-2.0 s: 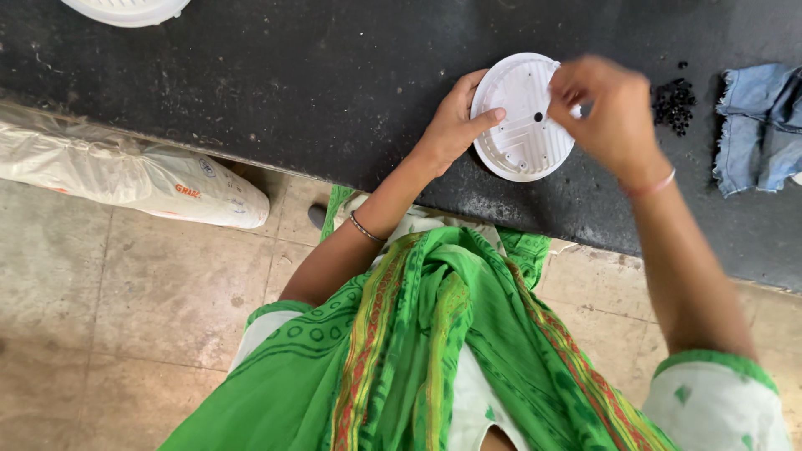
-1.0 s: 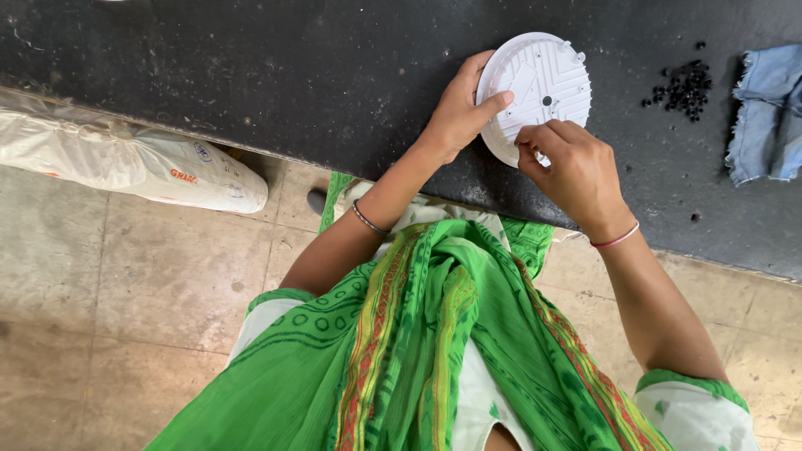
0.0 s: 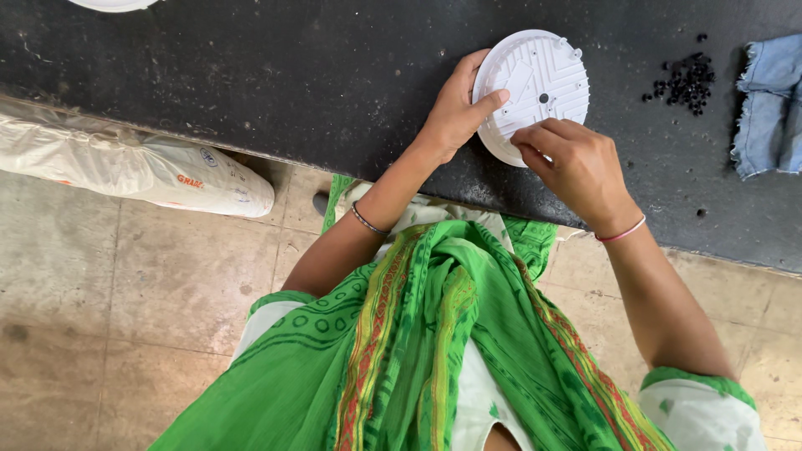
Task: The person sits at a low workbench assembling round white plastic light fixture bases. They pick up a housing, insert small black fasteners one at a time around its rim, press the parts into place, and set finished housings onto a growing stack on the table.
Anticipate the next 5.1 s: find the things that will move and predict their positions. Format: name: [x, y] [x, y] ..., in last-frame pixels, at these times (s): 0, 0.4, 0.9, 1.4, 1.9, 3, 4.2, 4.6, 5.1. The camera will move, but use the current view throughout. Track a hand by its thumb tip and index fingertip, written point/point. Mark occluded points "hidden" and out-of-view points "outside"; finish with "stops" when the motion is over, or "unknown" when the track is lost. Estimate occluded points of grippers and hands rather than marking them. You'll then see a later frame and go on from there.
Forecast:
round white plastic housing: [530, 98] [531, 97] [532, 98] [530, 99] [529, 98] [521, 89] [513, 94] [516, 99] [538, 82]
left hand: [507, 95]/[495, 54] [508, 94]/[496, 53] [509, 95]/[497, 55] [507, 96]/[496, 55] [507, 97]/[493, 56] [496, 107]/[471, 68] [479, 114]/[458, 90] [469, 103]/[473, 95] [497, 100]/[495, 87]
right hand: [522, 151]/[520, 142] [521, 147]/[522, 142] [538, 146]/[541, 137] [539, 160]/[538, 147] [538, 159]/[535, 151] [546, 165]/[554, 153] [547, 145]/[560, 141] [632, 150]/[637, 148] [641, 150]/[647, 152]

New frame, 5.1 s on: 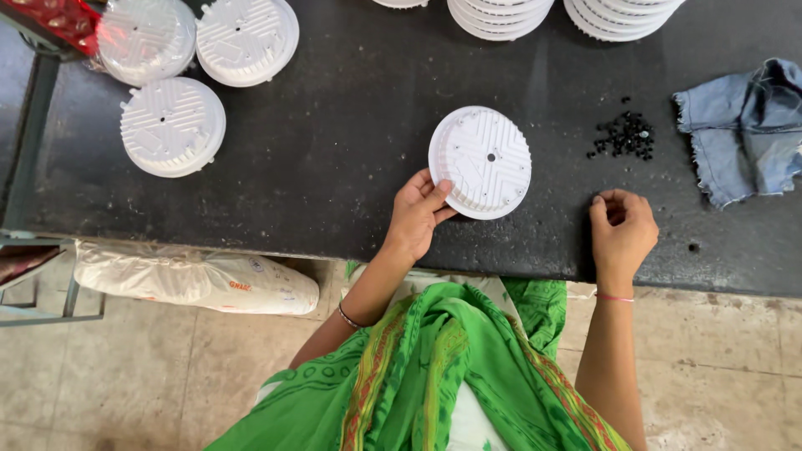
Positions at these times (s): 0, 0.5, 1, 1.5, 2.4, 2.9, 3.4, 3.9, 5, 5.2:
round white plastic housing: [480, 162] [425, 83] [390, 75] [388, 74] [388, 74] [388, 74] [380, 69] outside hidden hidden
round white plastic housing: [247, 38] [247, 38] [247, 38] [247, 33] [371, 194] [467, 173] [469, 172] [469, 172] [429, 168] [374, 156]
left hand: [446, 182]/[448, 172] [408, 135]/[411, 117] [358, 128]/[366, 99] [244, 58]/[222, 58] [333, 228]/[315, 197] [417, 191]/[407, 158] [389, 122]/[365, 105] [329, 22]/[295, 12] [373, 151]/[373, 142] [316, 146]/[317, 137]
right hand: [599, 199]/[605, 199] [600, 195]/[605, 196] [609, 199]/[610, 197] [611, 200]/[610, 196] [609, 203]/[609, 199] [607, 200]/[607, 197] [603, 195]/[604, 190] [603, 192]/[602, 189] [603, 207]/[601, 201] [610, 211]/[607, 204]

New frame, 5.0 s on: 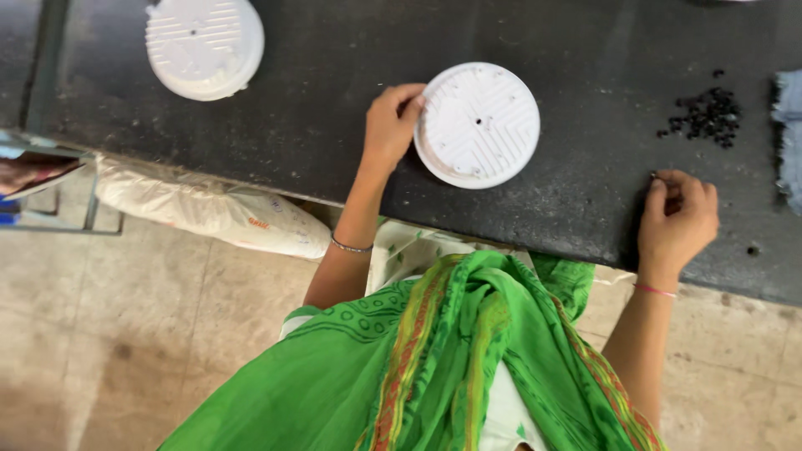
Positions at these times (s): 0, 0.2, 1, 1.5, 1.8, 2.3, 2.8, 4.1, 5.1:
round white plastic housing: [476, 125] [418, 105] [410, 109] [520, 144] [518, 140] [530, 140] [539, 138] stops
small black fastener: [653, 175] [657, 175] [657, 172] [647, 179] [650, 173] hidden hidden [565, 82] hidden
left hand: [419, 98]/[421, 88] [357, 85]/[360, 76] [352, 88]/[351, 80] [481, 98]/[488, 94] [481, 92]/[488, 93] [522, 67]/[522, 69] [530, 64]/[533, 62] stops
right hand: [661, 193]/[661, 186] [667, 198]/[666, 190] [663, 194]/[664, 186] [658, 187]/[664, 183] [654, 177]/[662, 177] [701, 183]/[703, 182] [650, 142]/[650, 136] [571, 84]/[570, 75] [572, 87]/[575, 70]

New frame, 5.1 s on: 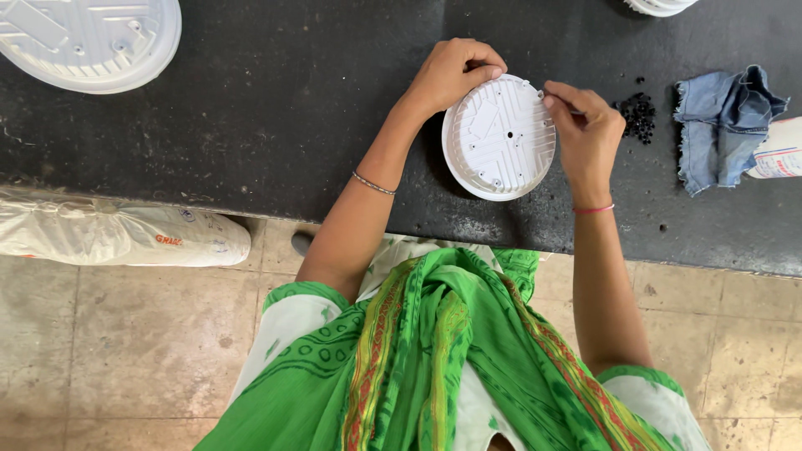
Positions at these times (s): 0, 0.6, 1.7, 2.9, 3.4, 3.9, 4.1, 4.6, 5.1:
right hand: [549, 99]/[552, 83] [545, 95]/[548, 88] [546, 101]/[546, 88] [531, 88]/[533, 80] [531, 91]/[529, 80] [524, 98]/[529, 71] [524, 98]/[531, 73] [533, 85]/[530, 76] [527, 86]/[530, 78]

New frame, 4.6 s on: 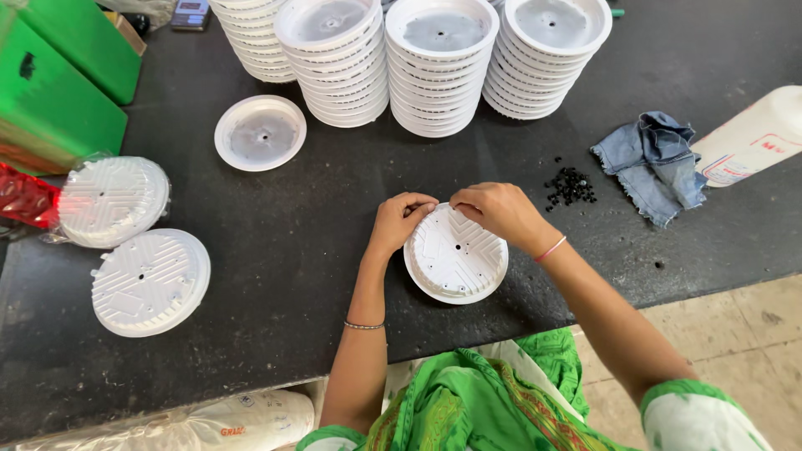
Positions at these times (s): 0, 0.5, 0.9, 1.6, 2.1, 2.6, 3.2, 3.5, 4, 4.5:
left hand: [432, 208]/[434, 201] [431, 208]/[433, 201] [432, 208]/[433, 201] [435, 205]/[435, 199] [435, 205]/[435, 201] [436, 206]/[435, 200] [436, 206]/[436, 202] [439, 204]/[437, 202] [443, 201]/[440, 202] [445, 198]/[443, 204]
right hand: [460, 209]/[456, 204] [457, 212]/[456, 205] [457, 213]/[454, 205] [459, 209]/[458, 204] [459, 208]/[460, 202] [460, 211]/[456, 204] [473, 213]/[469, 205] [462, 282]/[460, 278] [451, 293]/[449, 288] [449, 294]/[451, 293]

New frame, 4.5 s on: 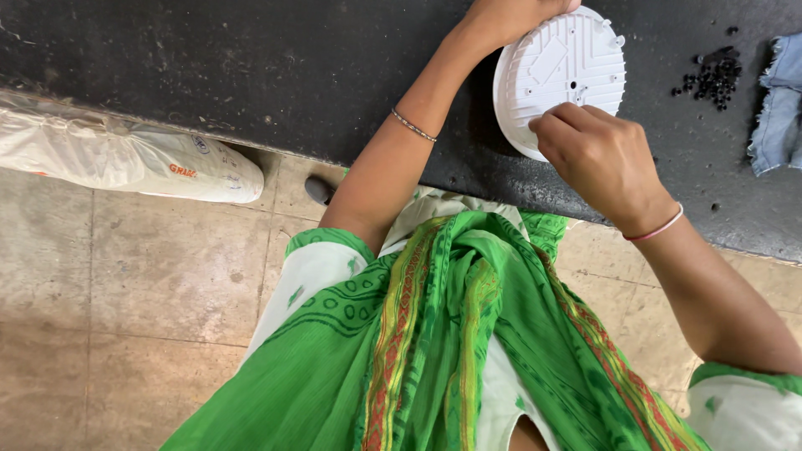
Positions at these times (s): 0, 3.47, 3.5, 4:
right hand: [540, 133]/[543, 134] [556, 149]/[556, 140] [555, 148]/[556, 139] [629, 139]/[635, 134]

